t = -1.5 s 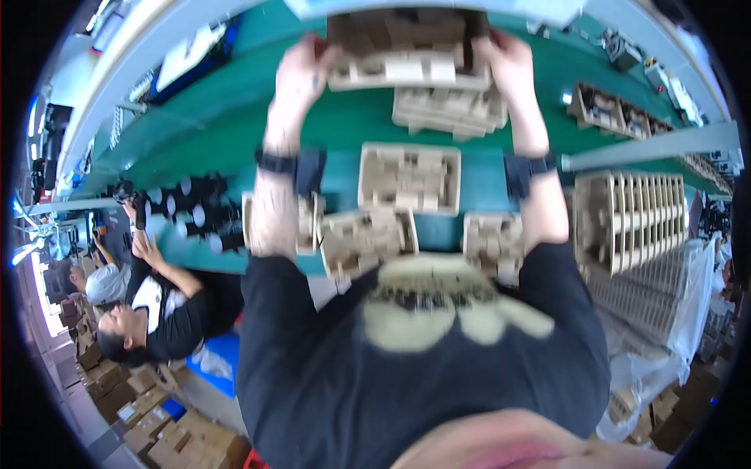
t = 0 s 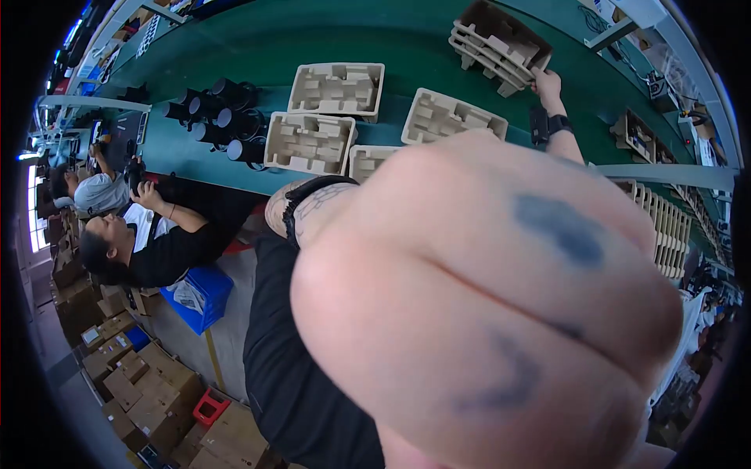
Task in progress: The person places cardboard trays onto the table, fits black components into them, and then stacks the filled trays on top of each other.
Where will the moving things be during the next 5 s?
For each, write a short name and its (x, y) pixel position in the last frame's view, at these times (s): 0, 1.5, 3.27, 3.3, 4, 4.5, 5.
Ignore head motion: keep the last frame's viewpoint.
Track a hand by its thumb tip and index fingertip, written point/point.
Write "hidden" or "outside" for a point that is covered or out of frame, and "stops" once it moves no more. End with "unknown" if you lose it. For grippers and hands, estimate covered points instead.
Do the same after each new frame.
beige molded cardboard tray: (493, 63) (491, 52) (555, 112) (555, 116) (547, 122) (576, 152) (576, 152)
beige molded cardboard tray: (502, 38) (497, 40) (672, 249) (675, 249) (671, 206) (635, 173) (561, 178)
beige molded cardboard tray: (498, 52) (491, 46) (654, 250) (657, 250) (650, 230) (646, 220) (628, 213)
left hand: (495, 295)/(535, 244) (441, 26)/(429, 15) (585, 155)/(595, 131) (584, 158)/(594, 136) (602, 171)/(602, 163) (601, 145)/(601, 135) (555, 163)/(519, 156)
right hand: (531, 65)/(533, 72) (549, 53)/(550, 57) (613, 277)/(652, 324) (614, 280)/(651, 327) (610, 252)/(665, 291) (606, 237)/(650, 214) (601, 239)/(661, 189)

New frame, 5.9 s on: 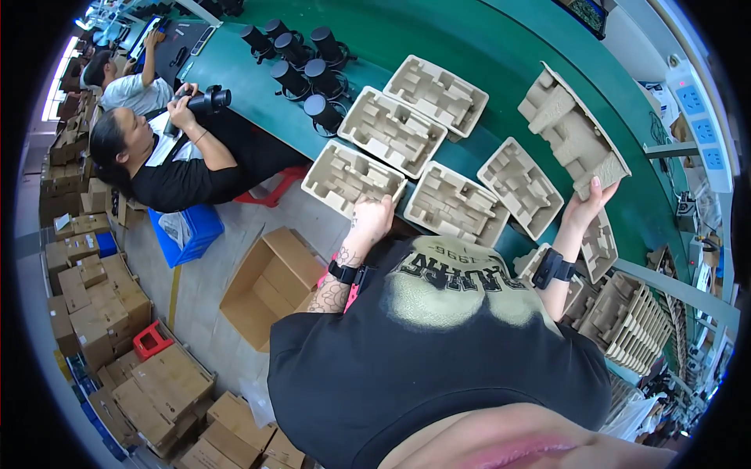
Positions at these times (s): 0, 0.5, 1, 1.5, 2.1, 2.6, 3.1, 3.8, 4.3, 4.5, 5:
beige molded cardboard tray: (353, 182) (363, 169) (365, 165) (371, 179) (361, 183) (362, 178) (367, 181) (370, 165) stops
beige molded cardboard tray: (575, 129) (585, 106) (566, 75) (591, 74) (575, 77) (559, 81) (553, 109) (593, 132) stops
black cylindrical component: (324, 113) (324, 113) (324, 113) (324, 113) (324, 113) (324, 113) (324, 113) (319, 114) (418, 112) (448, 109) (571, 111)
left hand: (396, 206)/(388, 209) (397, 209)/(393, 205) (398, 195)/(395, 184) (354, 238)/(351, 222) (342, 233)/(337, 224) (343, 218)/(342, 216) (363, 219)/(360, 217) (328, 122)/(314, 100) (365, 123)/(386, 124) (419, 164)/(438, 180) (341, 163)/(348, 158)
right hand: (595, 176)/(619, 170) (599, 157)/(639, 158) (587, 142)/(607, 143) (595, 77)/(608, 72) (572, 125)/(577, 115) (568, 98)/(578, 85) (571, 113)/(571, 106) (557, 220)/(555, 189) (429, 181)/(446, 118) (434, 164)/(447, 114) (577, 133)/(585, 118)

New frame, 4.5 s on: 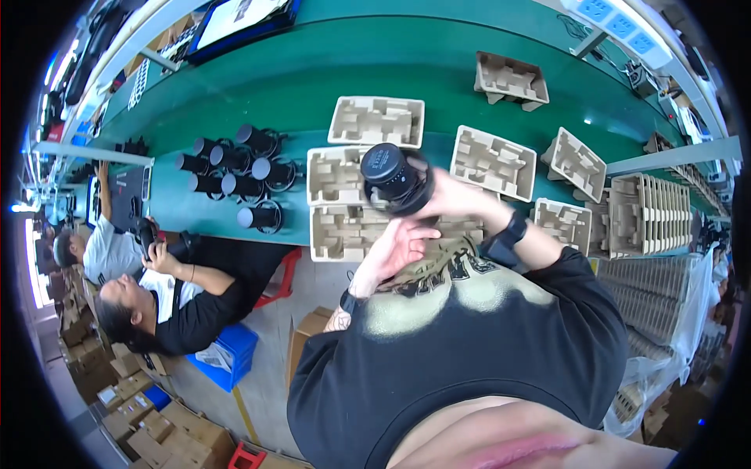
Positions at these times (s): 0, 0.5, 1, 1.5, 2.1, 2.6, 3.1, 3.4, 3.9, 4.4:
beige molded cardboard tray: (377, 122) (377, 122) (377, 122) (456, 66) (453, 67) (468, 70) (479, 98) stops
black cylindrical component: (397, 178) (499, 76) (548, 100) stops
black cylindrical component: (259, 217) (259, 217) (259, 217) (261, 211) (264, 226) (272, 183) (458, 101) (472, 76) (477, 76) (447, 120)
left hand: (400, 215)/(423, 217) (335, 250)/(339, 241) (289, 212)/(272, 205) (254, 210)/(236, 203) (253, 227)/(236, 223) (245, 233)/(234, 223) (433, 198)/(448, 196) (567, 311)/(583, 330) (394, 431)/(422, 443) (286, 232)/(286, 217)
right hand: (412, 214)/(398, 161) (515, 89)/(514, 71) (437, 132)/(430, 112) (481, 96)/(476, 94) (487, 90)/(484, 73) (461, 99)/(464, 73) (470, 119)/(462, 86) (485, 81)/(478, 62) (479, 92)/(471, 76) (392, 182)/(377, 164)

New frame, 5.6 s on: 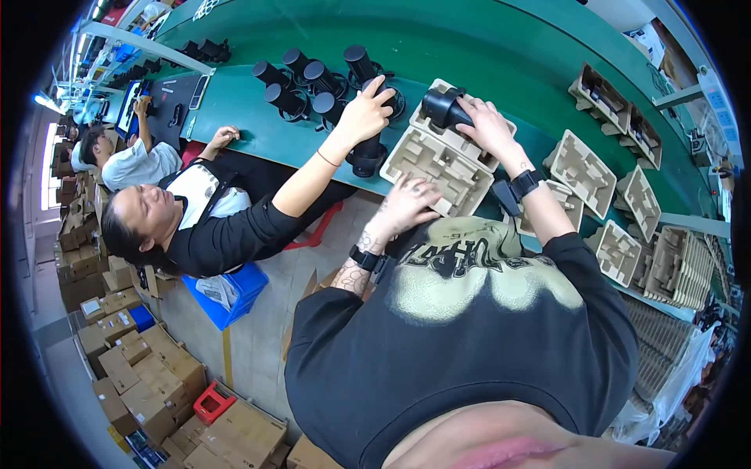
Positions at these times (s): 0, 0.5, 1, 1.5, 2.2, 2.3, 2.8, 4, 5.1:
beige molded cardboard tray: (438, 171) (438, 171) (438, 171) (438, 171) (438, 171) (438, 171) (425, 157) (395, 147) (397, 148)
beige molded cardboard tray: (465, 121) (465, 121) (465, 121) (465, 121) (465, 121) (463, 111) (531, 111) (493, 134) (492, 134)
black cylindrical component: (449, 110) (453, 118) (456, 116) (456, 116) (456, 116) (456, 116) (527, 110) (490, 138) (488, 137)
black cylindrical component: (366, 156) (366, 156) (366, 156) (440, 225) (441, 170) (443, 169) (423, 152) (395, 148) (399, 150)
left hand: (433, 205)/(439, 182) (420, 162)/(422, 150) (386, 150)/(355, 135) (408, 179)/(422, 175) (438, 176)/(435, 152) (442, 178)/(436, 152) (452, 203)/(451, 181) (450, 135)/(428, 148) (447, 136)/(428, 147)
right hand: (464, 124)/(464, 99) (470, 140)/(469, 120) (509, 158)/(503, 146) (452, 195)/(442, 158) (457, 150)/(453, 132) (481, 121)/(485, 103) (574, 126)/(579, 111) (522, 130)/(518, 118) (522, 131)/(520, 118)

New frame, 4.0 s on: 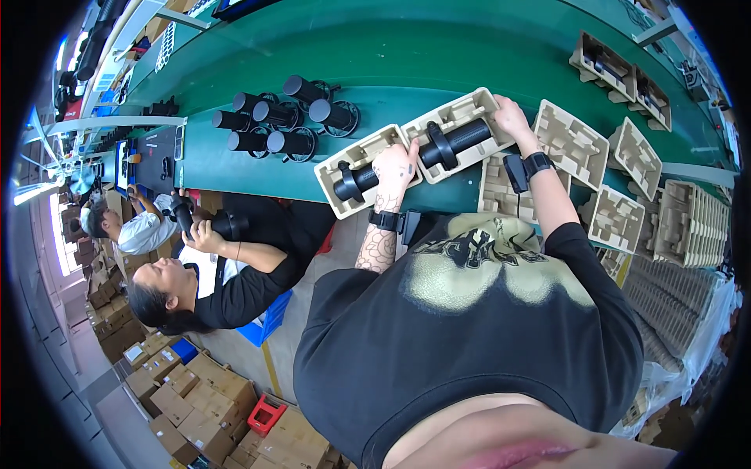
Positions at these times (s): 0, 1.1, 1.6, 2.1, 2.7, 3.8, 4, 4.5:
beige molded cardboard tray: (364, 171) (370, 171) (370, 168) (378, 162) (450, 31) outside outside (612, 44)
beige molded cardboard tray: (458, 135) (457, 133) (457, 130) (465, 127) (555, 37) (572, 26) (578, 28) (644, 76)
black cylindrical component: (453, 142) (452, 140) (452, 138) (460, 135) (546, 40) (566, 26) (571, 29) (641, 76)
black cylindrical component: (357, 182) (361, 180) (360, 178) (366, 171) (428, 45) outside (502, 0) (593, 39)
left hand: (420, 141)/(403, 157) (418, 142)/(403, 154) (418, 140)/(403, 152) (424, 130)/(410, 142) (443, 29)/(421, 40) (525, 6)/(512, 5) (529, 8)/(517, 7) (614, 57)/(603, 57)
right hand: (496, 114)/(491, 100) (497, 114)/(493, 99) (497, 113)/(493, 98) (500, 109)/(497, 95) (642, 160)/(645, 145) (619, 261)/(619, 254) (618, 256)/(618, 250) (627, 236)/(627, 228)

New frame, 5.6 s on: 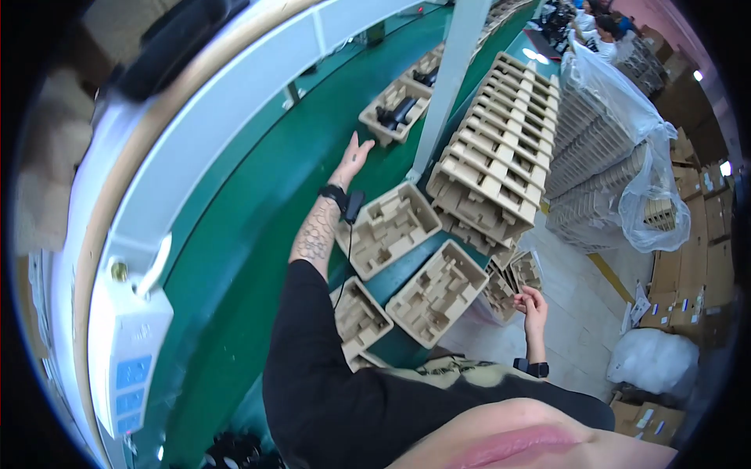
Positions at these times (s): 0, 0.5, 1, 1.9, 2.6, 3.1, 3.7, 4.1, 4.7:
beige molded cardboard tray: (358, 314) (358, 314) (327, 353) (287, 412) (300, 426) stops
beige molded cardboard tray: (367, 362) (367, 362) (367, 362) (361, 387) (365, 401) (360, 414) (356, 424) stops
beige molded cardboard tray: (437, 293) (437, 293) (435, 307) (391, 337) stops
black cylindrical component: hidden hidden outside outside outside outside (302, 467) (298, 397) (297, 455)
black cylindrical component: outside outside outside outside outside outside outside outside (311, 448)
left hand: (368, 138)/(353, 129) (326, 380)/(320, 350) (330, 384)/(325, 375) (313, 424)/(307, 419) outside unknown
right hand: (525, 290)/(521, 283) (442, 298)/(419, 271) (410, 303)/(404, 288) (381, 366)/(380, 357) (359, 387)/(329, 381) (353, 403)/(315, 398) (301, 449)/(287, 443) (290, 376)/(299, 359) outside/(307, 455)

